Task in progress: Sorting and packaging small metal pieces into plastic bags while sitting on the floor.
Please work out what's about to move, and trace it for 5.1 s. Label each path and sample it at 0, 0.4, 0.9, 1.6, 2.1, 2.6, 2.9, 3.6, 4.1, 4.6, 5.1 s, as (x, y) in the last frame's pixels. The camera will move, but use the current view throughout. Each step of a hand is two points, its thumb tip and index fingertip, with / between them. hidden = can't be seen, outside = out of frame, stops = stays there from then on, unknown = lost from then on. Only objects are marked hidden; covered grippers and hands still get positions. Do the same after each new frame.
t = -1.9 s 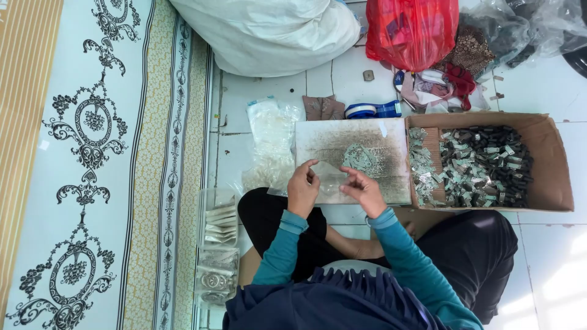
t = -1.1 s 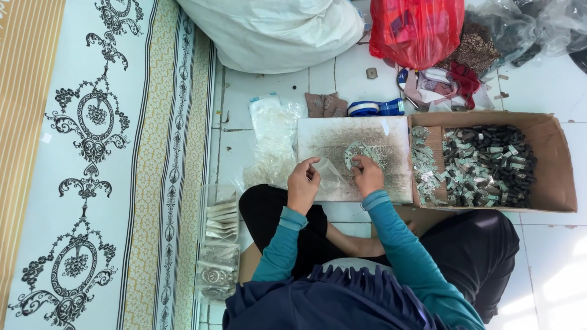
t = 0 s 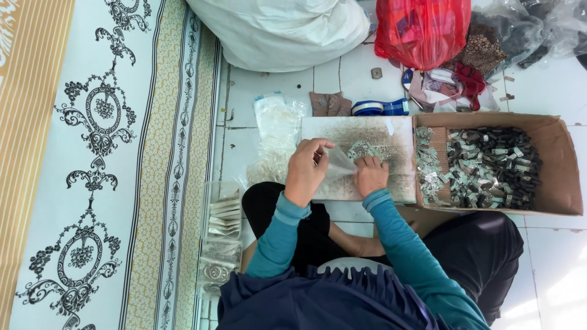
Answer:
small clear plastic bag: (338, 168) (343, 169) (342, 162) (334, 157) (340, 161) (351, 156) (353, 152) (343, 154) (348, 156) (357, 154) (351, 158)
bunch of small metal pieces: (364, 152) (368, 154) (366, 152) (361, 149) (362, 147) (378, 129) (372, 132) (375, 134) stops
left hand: (322, 155)/(331, 144) (327, 162)/(332, 152) (323, 151)/(334, 142) (316, 152)/(326, 144) (326, 164)/(332, 150) (335, 153)/(342, 139) (335, 149)/(340, 133) (329, 159)/(332, 144) (334, 160)/(338, 143) (337, 165)/(342, 139) (339, 164)/(340, 146)
right hand: (357, 173)/(357, 163) (378, 158)/(375, 154) (378, 143)/(375, 136) (358, 144)/(360, 141) (357, 144)/(362, 140) (383, 128)/(379, 127) (374, 129)/(372, 123) (354, 155)/(358, 152) (385, 133)/(387, 130) (388, 137)/(389, 133) (382, 154)/(386, 152)

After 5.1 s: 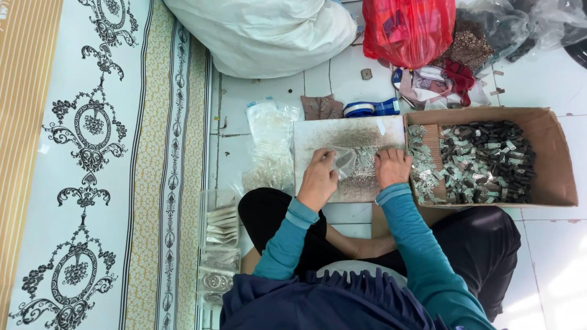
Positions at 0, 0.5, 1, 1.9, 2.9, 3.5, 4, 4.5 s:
small clear plastic bag: (344, 162) (344, 154) (351, 156) (346, 158) (349, 151) (347, 150) (344, 145) (336, 148)
left hand: (333, 168)/(333, 151) (333, 167)/(333, 147) (333, 169)/(334, 140) (328, 172)/(329, 144) (336, 165)/(337, 138) (336, 160)/(337, 139) (332, 156)/(331, 129) (326, 154)/(322, 132)
right hand: (376, 156)/(380, 153) (378, 138)/(374, 133) (369, 156)/(375, 149) (375, 161)/(376, 158) (372, 163)/(374, 156) (375, 142)/(376, 135) (346, 167)/(348, 162) (354, 170)/(357, 166)

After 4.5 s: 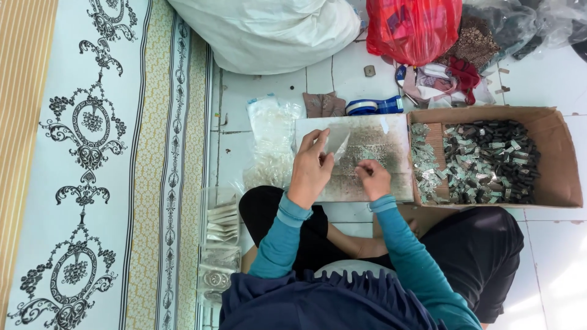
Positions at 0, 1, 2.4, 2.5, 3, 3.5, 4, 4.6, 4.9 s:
small clear plastic bag: (338, 147) (343, 152) (345, 152) (345, 152) (350, 155) (349, 152) (345, 151) stops
left hand: (328, 153)/(325, 129) (331, 159)/(329, 138) (334, 162)/(331, 140) (333, 163)/(330, 140) (338, 166)/(337, 142) (338, 163)/(336, 137) (334, 161)/(330, 136) stops
right hand: (356, 168)/(359, 164) (368, 164)/(373, 152) (364, 161)/(369, 150) (364, 162)/(369, 151) (380, 145)/(386, 140) (371, 138)/(373, 134) (365, 160)/(368, 158) (365, 162)/(368, 159) (369, 157)/(371, 140)

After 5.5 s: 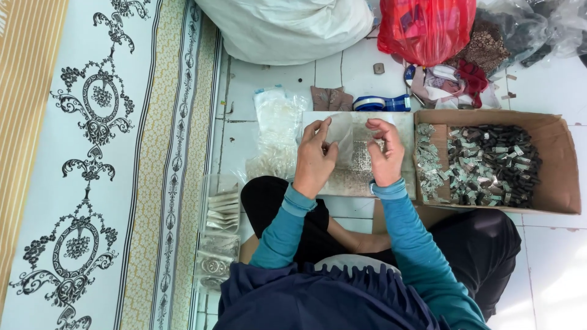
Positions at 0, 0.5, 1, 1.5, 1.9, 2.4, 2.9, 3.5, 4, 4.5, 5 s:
small clear plastic bag: (341, 136) (341, 127) (344, 141) (342, 160) (342, 163) stops
left hand: (332, 142)/(326, 119) (311, 130)/(309, 114) (298, 145)/(302, 131) (343, 169)/(346, 152) (344, 175)/(346, 154) (342, 180)/(344, 157) (342, 180)/(344, 160) (339, 176)/(343, 161) (337, 172)/(343, 162) (323, 170)/(330, 155) (328, 206)/(326, 180)
right hand: (369, 139)/(371, 119) (344, 134)/(344, 130) (351, 152)/(348, 142) (348, 184)/(342, 171) (366, 192)/(357, 194) (342, 145)/(348, 130) (350, 151)/(360, 133) (353, 209)/(346, 195) (326, 209)/(324, 206) (365, 200)/(350, 187) (337, 206)/(333, 191)

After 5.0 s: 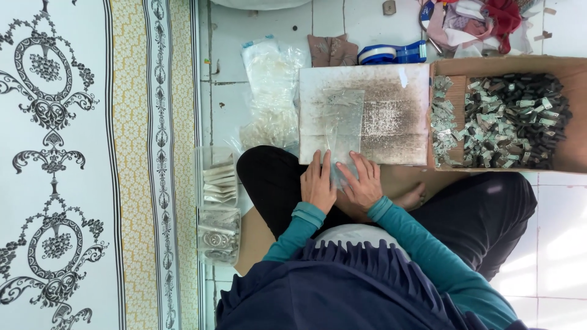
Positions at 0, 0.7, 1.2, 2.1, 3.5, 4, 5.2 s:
small clear plastic bag: (344, 135) (346, 139) (351, 142) (350, 138) (346, 119) (345, 118) (346, 110)
left hand: (331, 178)/(329, 150) (332, 178)/(333, 151) (363, 139)/(366, 118) (330, 158)/(348, 146) (343, 150)/(353, 127) (341, 147)/(346, 129) (333, 112)/(332, 106)
right hand: (341, 178)/(337, 163) (353, 177)/(356, 161) (366, 181)/(360, 170) (370, 162)/(353, 147) (364, 133)/(358, 115) (352, 138)/(357, 116) (354, 111)/(361, 112)

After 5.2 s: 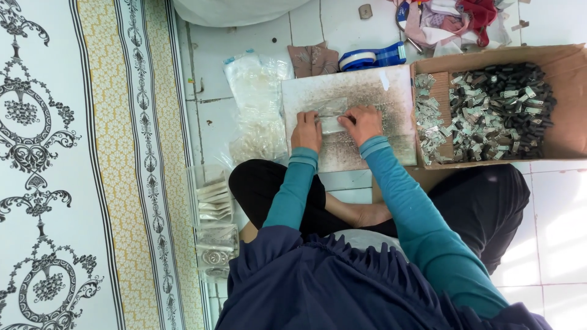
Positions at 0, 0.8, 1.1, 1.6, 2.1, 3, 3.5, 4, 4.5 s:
left hand: (318, 121)/(316, 115) (327, 128)/(335, 119) (327, 129)/(335, 119) (325, 136)/(327, 127) (324, 137)/(322, 133) (315, 126)/(308, 129) (320, 129)/(325, 124) (322, 125)/(321, 123) (315, 119)/(316, 115)
right hand: (339, 117)/(346, 118) (345, 125)/(353, 126) (353, 128)/(360, 130) (343, 139)/(340, 126) (344, 130)/(342, 128) (346, 122)/(352, 118) (347, 123)/(343, 120) (346, 117)/(347, 116) (344, 108)/(350, 111)

